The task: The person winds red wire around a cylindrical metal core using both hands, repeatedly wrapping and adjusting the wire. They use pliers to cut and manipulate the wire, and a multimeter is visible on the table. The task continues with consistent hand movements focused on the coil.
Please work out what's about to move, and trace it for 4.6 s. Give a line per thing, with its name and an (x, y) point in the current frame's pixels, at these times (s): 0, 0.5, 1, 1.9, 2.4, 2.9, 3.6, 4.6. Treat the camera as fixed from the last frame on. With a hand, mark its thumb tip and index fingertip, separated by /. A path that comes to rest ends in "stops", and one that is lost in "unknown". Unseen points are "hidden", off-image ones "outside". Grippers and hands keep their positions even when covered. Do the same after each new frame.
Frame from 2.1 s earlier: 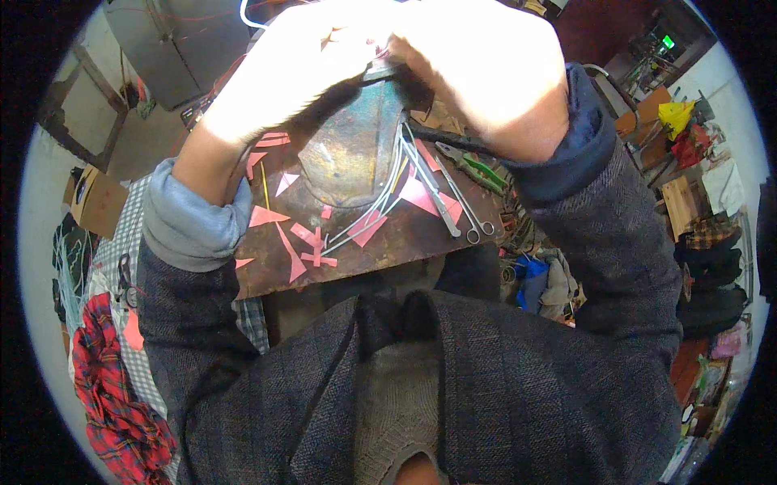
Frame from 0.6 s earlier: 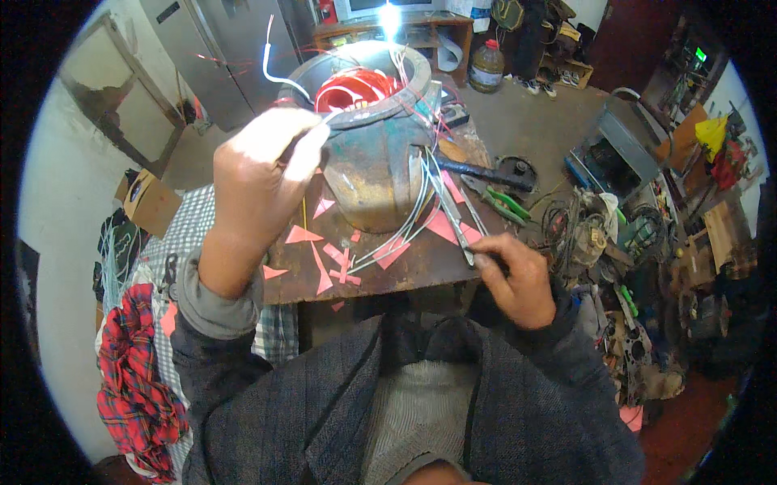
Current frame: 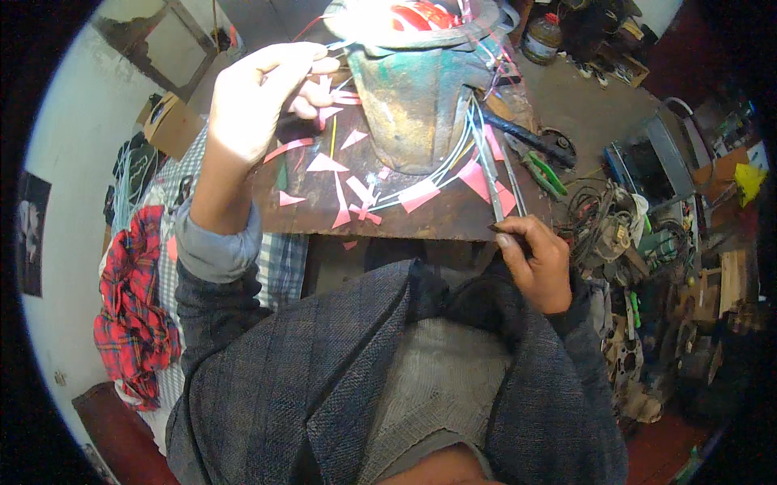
thin flat steel blade: (494, 227) (483, 227) (477, 222) (486, 222) (495, 225) hidden hidden hidden
white-sleeved lead wire with twisted copper tip: (338, 46) hidden hidden hidden (391, 57) stops
white-sleeved lead wire with red strands: outside outside outside outside outside (459, 4) (473, 15) (467, 8)
left hand: (307, 61)/(324, 55) (303, 74)/(327, 68) (311, 81)/(334, 81) (359, 117)/(355, 111) (274, 1)/outside outside outside outside
right hand: (507, 237)/(506, 227) (493, 235)/(492, 223) (487, 230)/(486, 220) (498, 233)/(497, 220) (506, 241)/(503, 224) (521, 252)/(519, 235) (515, 234)/(515, 219) (520, 247)/(519, 231)

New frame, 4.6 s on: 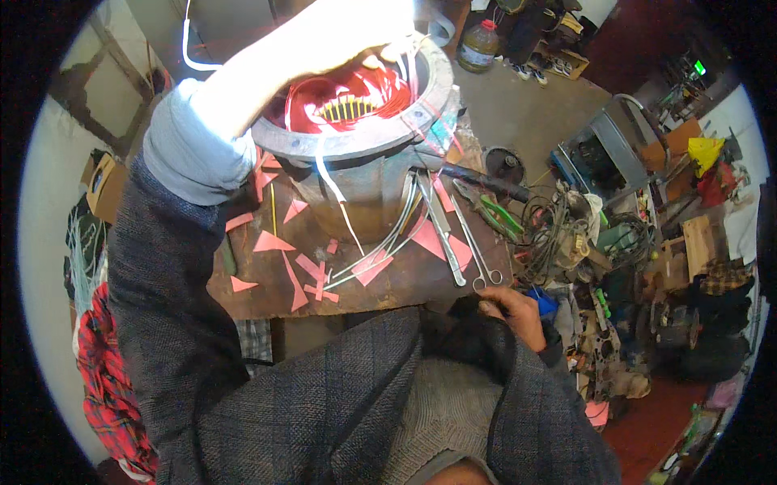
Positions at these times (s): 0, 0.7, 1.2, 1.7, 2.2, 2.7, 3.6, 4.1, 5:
long steel scissors: (470, 239) (470, 239) (470, 239) (470, 239) (470, 239) (470, 239) (552, 142) (467, 84) (485, 84)
white-sleeved lead wire with red strands: (410, 61) (362, 42) (365, 50) (394, 24) (410, 5) (413, 17) (418, 40) (422, 11) (431, 15)
left hand: (408, 31)/(402, 41) (309, 33)/(305, 7) (308, 34)/(311, 11) (340, 42)/(354, 28) (392, 22)/(382, 24) unknown
right hand: (483, 308)/(480, 292) (438, 292)/(435, 271) (426, 300)/(414, 278) (417, 289)/(404, 269) (500, 314)/(498, 302) (494, 277)/(496, 267) (540, 237)/(560, 191) (481, 155)/(481, 80) (514, 158)/(505, 80)

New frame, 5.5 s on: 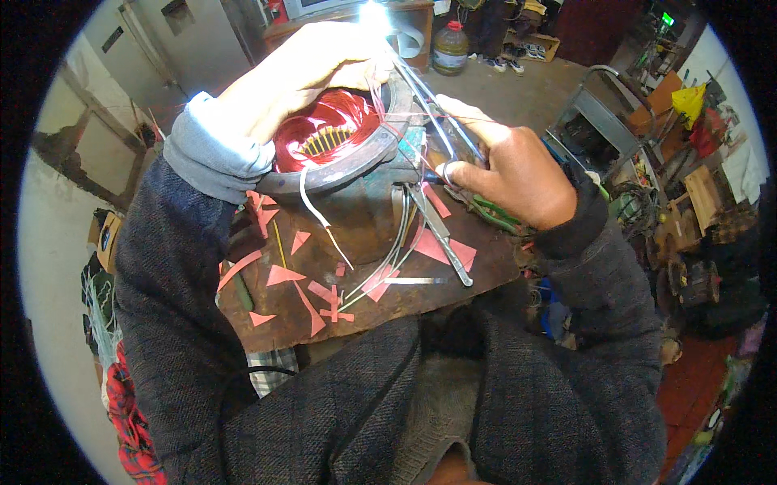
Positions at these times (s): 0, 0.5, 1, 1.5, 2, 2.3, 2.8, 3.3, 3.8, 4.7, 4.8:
long steel scissors: (427, 99) (430, 93) (420, 89) (421, 91) (435, 87) (427, 82) (441, 81) (438, 79) (439, 53) (462, 136) (458, 130)
white-sleeved lead wire with red strands: (378, 30) (372, 30) (363, 37) (361, 39) (376, 25) (375, 26) (383, 25) (391, 34) (399, 50) (397, 67) (395, 68)
left hand: (382, 47)/(382, 66) (364, 32)/(373, 44) (358, 20)/(363, 34) (353, 30)/(369, 36) (374, 36)/(383, 40) (377, 39)/(385, 34) (392, 41)/(398, 42) (399, 40)/(419, 33) (413, 57)/(423, 48) (400, 34)/(414, 42) (406, 34)/(421, 36)
right hand: (458, 165)/(452, 103) (465, 152)/(454, 91) (466, 155)/(452, 92) (462, 156)/(447, 98) (470, 155)/(460, 97) (465, 150)/(457, 84) (476, 154)/(468, 88) (471, 152)/(468, 87) (471, 126)/(472, 72) (522, 217)/(477, 166) (544, 197)/(473, 169)

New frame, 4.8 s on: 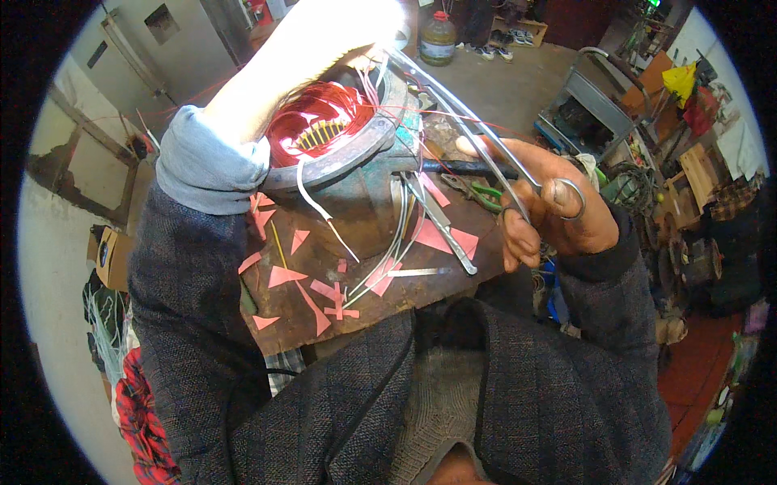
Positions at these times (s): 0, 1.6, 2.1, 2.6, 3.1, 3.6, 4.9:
long steel scissors: (456, 114) (496, 253) (454, 225) stops
green-handled pliers: (481, 193) (481, 193) (481, 193) (480, 194) (547, 164) (515, 58) (479, 25)
white-sleeved lead wire with red strands: (388, 55) hidden hidden (376, 53) (369, 33) (387, 34) (392, 44)
right hand: (551, 176)/(474, 153) (526, 291)/(532, 271) (491, 257)/(493, 243) (488, 209)/(490, 189) (547, 173)/(542, 177) (533, 103)/(529, 72) (495, 56)/(500, 35)

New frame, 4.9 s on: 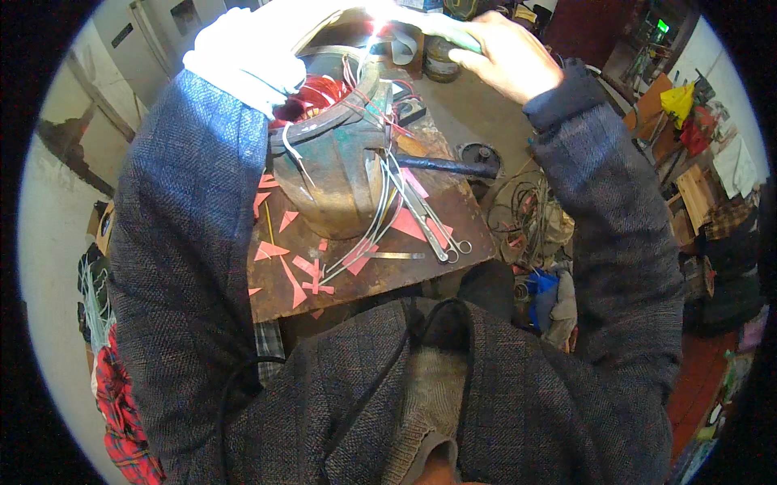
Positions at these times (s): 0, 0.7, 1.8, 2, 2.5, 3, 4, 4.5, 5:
green-handled pliers: (447, 30) (470, 206) (461, 211) (456, 208) stops
white-sleeved lead wire with red strands: (369, 44) (349, 36) stops
left hand: outside outside outside (63, 154)/(82, 130) (178, 322)/(184, 323) (246, 228)/(251, 228) (276, 188)/(273, 186) (275, 185)/(272, 180) (246, 171)/(239, 166)
right hand: (457, 55)/(465, 39) (474, 226)/(482, 215) (466, 231)/(472, 215) (459, 228)/(466, 211) (464, 225)/(470, 210) (466, 224)/(474, 210) (457, 230)/(466, 215) stops

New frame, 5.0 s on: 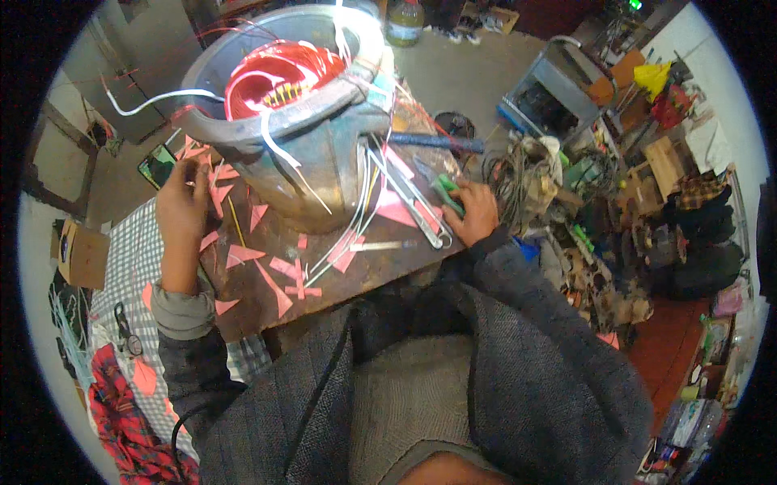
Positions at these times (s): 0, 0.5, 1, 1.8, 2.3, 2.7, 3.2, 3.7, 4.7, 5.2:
thin flat steel blade: (381, 246) (381, 246) (381, 246) hidden hidden (492, 153) outside outside outside hidden
white-sleeved lead wire with red strands: (340, 22) (340, 22) (340, 22) (340, 22) (329, 9) (352, 7) (360, 6) (348, 18) hidden hidden
left hand: (204, 167)/(195, 162) (203, 234)/(200, 231) (201, 265)/(199, 257) unknown
right hand: (447, 210)/(456, 193) (443, 199)/(445, 185) (424, 230)/(424, 223) (417, 237)/(419, 227) (473, 221)/(474, 209) (474, 166)/(475, 166) outside outside (414, 13)/(416, 6) (407, 10)/(411, 21)

